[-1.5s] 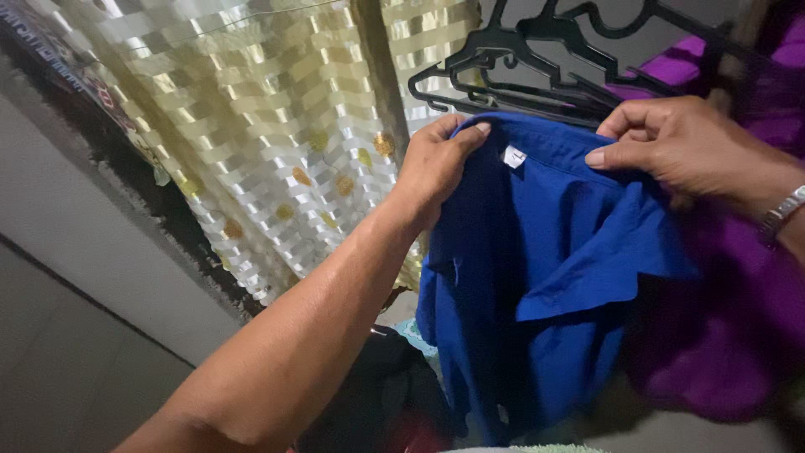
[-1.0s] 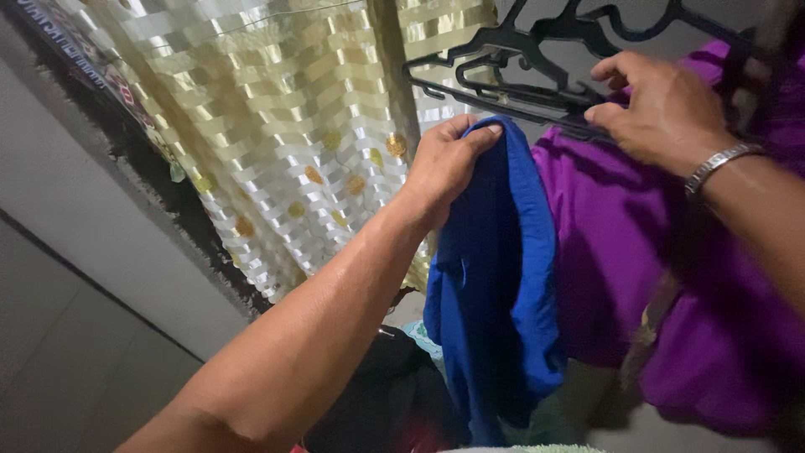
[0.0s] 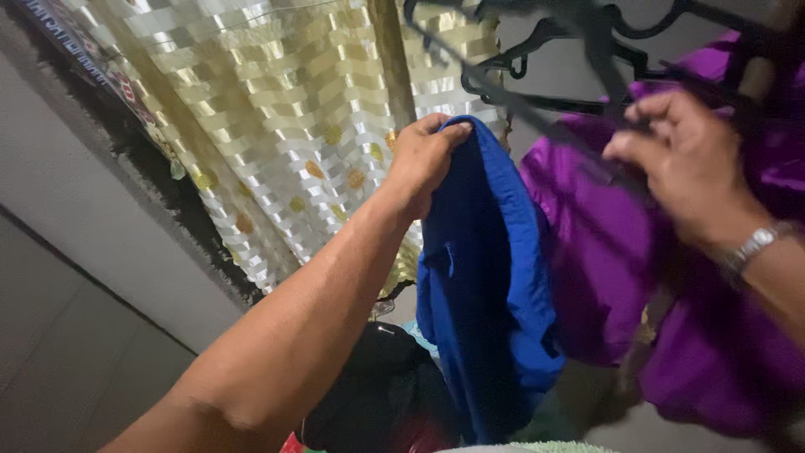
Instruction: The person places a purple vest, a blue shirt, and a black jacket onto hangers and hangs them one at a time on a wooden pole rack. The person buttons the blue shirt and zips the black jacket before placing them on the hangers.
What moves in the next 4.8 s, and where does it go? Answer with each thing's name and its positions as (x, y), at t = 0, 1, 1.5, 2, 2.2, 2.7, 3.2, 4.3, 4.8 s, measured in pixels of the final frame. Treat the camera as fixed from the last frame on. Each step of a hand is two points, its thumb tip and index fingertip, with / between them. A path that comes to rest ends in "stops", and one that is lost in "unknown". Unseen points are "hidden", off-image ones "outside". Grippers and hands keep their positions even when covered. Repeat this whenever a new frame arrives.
blue button-up shirt: (487, 277) (478, 297) (433, 308) (398, 309) (386, 307) (395, 309) (417, 304) (455, 318) (472, 281)
black plastic hanger: (572, 50) (525, 118) (525, 136) (473, 181) (441, 183) (440, 188) (499, 177) (483, 203) (541, 176)
left hand: (467, 128)/(472, 132) (457, 158)/(454, 157) (367, 172)/(364, 167) (323, 190)/(318, 185) (314, 195)/(312, 188) (341, 186)/(341, 173) (409, 170)/(413, 156) (437, 175)/(453, 152) (427, 218)/(369, 156)
right hand: (620, 134)/(631, 105) (526, 110)/(522, 112) (530, 134)/(538, 113) (470, 176)/(479, 188) (443, 176)/(463, 193) (447, 184)/(459, 197) (493, 174)/(490, 184) (477, 205)/(476, 170) (533, 160)/(537, 174)

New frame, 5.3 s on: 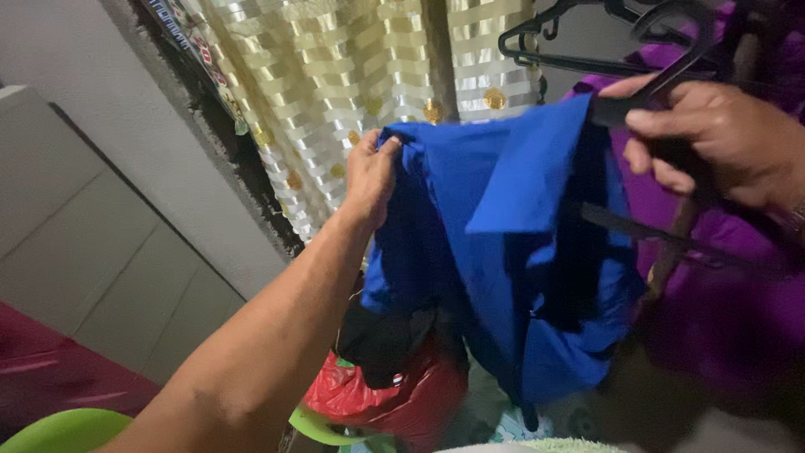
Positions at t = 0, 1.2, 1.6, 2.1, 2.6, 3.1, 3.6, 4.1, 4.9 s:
blue button-up shirt: (509, 245) (504, 213) (578, 276) (542, 295) (540, 278) (563, 269) (562, 250) (534, 213) (536, 231)
black plastic hanger: (623, 123) (551, 81) (526, 124) (515, 148) (528, 143) (530, 116) (559, 98) (532, 49) (542, 65)
left hand: (398, 140)/(403, 136) (597, 287)/(578, 293) (578, 249)/(589, 231) (578, 235)/(591, 214) (550, 229)/(560, 213) (483, 155)/(477, 141) (494, 150)/(482, 138) (460, 113)/(460, 114) (459, 120)/(459, 109)
right hand: (632, 126)/(602, 102) (548, 66)/(555, 36) (535, 125)/(522, 90) (523, 162)/(499, 130) (541, 160)/(518, 127) (536, 110)/(515, 94) (576, 98)/(570, 83) (646, 101)/(677, 60) (654, 25)/(656, 10)

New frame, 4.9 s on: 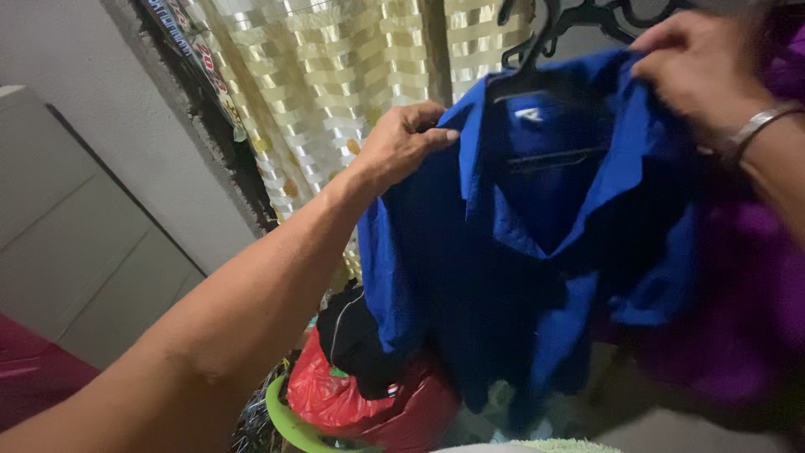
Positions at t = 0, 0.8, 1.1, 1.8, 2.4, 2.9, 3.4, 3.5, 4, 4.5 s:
blue button-up shirt: (528, 245) (525, 232) (520, 218) (563, 202) (603, 211) (593, 218) (613, 221) (613, 222) (614, 207) (626, 213)
black plastic hanger: (535, 86) (505, 49) (514, 34) outside outside (618, 1) outside outside (666, 7) outside
left hand: (454, 136)/(455, 126) (430, 114)/(437, 108) (424, 109)/(434, 103) (426, 59)/(401, 27) (522, 66)/(519, 38) (519, 67)/(523, 54) (471, 125)/(470, 98) (462, 126)/(463, 105) (451, 110)/(443, 95) (558, 88)/(530, 48)
right hand: (641, 51)/(643, 37) (606, 76)/(608, 50) (606, 50)/(614, 27) (656, 13)/(670, 1) (695, 11)/outside (693, 43)/(711, 3) (729, 20)/(738, 24) (736, 16)/(743, 23) (741, 14)/(749, 28) (747, 9)/(753, 30)

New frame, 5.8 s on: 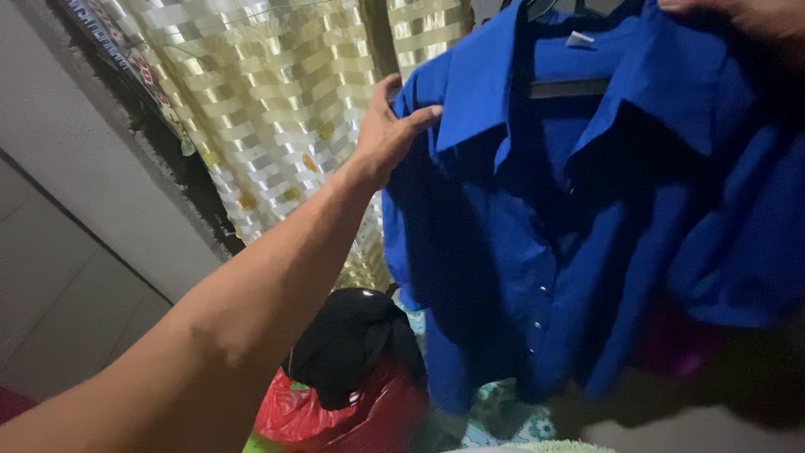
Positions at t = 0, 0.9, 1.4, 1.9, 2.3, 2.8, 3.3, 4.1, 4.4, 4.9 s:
blue button-up shirt: (560, 208) (557, 216) (512, 203) (496, 189) (498, 190) (492, 192) (494, 205) (497, 200) (490, 203) (500, 201)
black plastic hanger: (560, 10) (550, 8) (474, 17) (467, 12) (444, 32) (443, 43) (423, 44) stops
left hand: (434, 115)/(401, 84) (430, 121)/(408, 67) (400, 114)/(367, 71) (413, 123)/(402, 93) (439, 152)/(434, 149) (466, 174)/(466, 179) (462, 178)/(458, 180) (458, 183)/(450, 185) (454, 187)/(449, 187) (450, 195)/(446, 199)
right hand: (652, 29)/(662, 40) (620, 23)/(628, 46) (541, 21)/(566, 12) (527, 27)/(550, 17) (520, 58)/(537, 56) (514, 78)/(529, 70) (482, 154)/(472, 134) (465, 206)/(470, 214) (482, 175)/(492, 187) (503, 172)/(505, 184)

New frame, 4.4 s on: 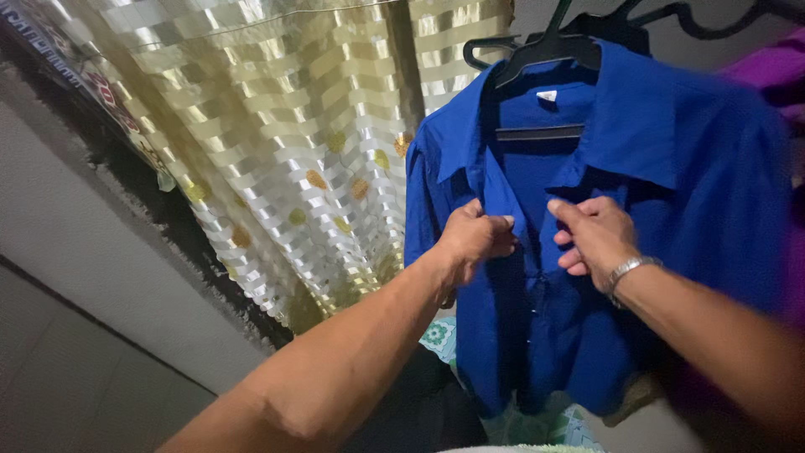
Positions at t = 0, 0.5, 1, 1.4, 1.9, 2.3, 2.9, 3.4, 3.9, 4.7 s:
blue button-up shirt: (560, 239) (565, 233) (562, 232) (566, 231) (579, 238) (574, 247) (564, 244) (562, 245) stops
left hand: (511, 218)/(501, 216) (504, 227)/(498, 230) (513, 232)/(513, 233) (519, 215)/(507, 220) (529, 233)/(517, 228) (514, 228)/(509, 228) (500, 226)/(495, 229) (495, 231)/(481, 242) (493, 229)/(481, 242) (499, 232)/(501, 227)
right hand: (550, 206)/(558, 217) (563, 194)/(565, 208) (553, 185)/(565, 202) (535, 199)/(540, 204) (534, 231)/(532, 224) (524, 243)/(522, 230) (518, 235)/(523, 233) (517, 242)/(522, 241) (512, 245)/(523, 242) (521, 231)/(516, 236)

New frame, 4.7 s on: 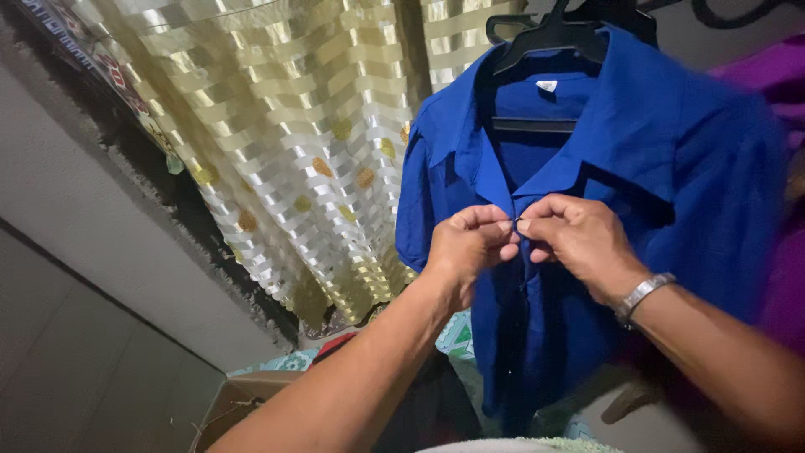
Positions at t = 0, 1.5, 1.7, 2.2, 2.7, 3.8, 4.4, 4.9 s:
blue button-up shirt: (566, 233) (566, 236) (566, 235) (568, 235) (568, 234) (572, 232) (575, 238) (584, 238)
left hand: (505, 223)/(508, 217) (512, 230)/(505, 232) (511, 229)/(501, 234) (513, 229)/(503, 230) (512, 228)/(513, 221) (512, 213)/(509, 216) (519, 218)/(520, 222) (533, 221)/(534, 211)
right hand: (528, 222)/(523, 227) (531, 226)/(532, 227) (528, 226)/(529, 227) (530, 222)/(530, 221) (530, 223)/(527, 226) (533, 224)/(530, 219) (542, 227)/(539, 226) (552, 213)/(547, 223)

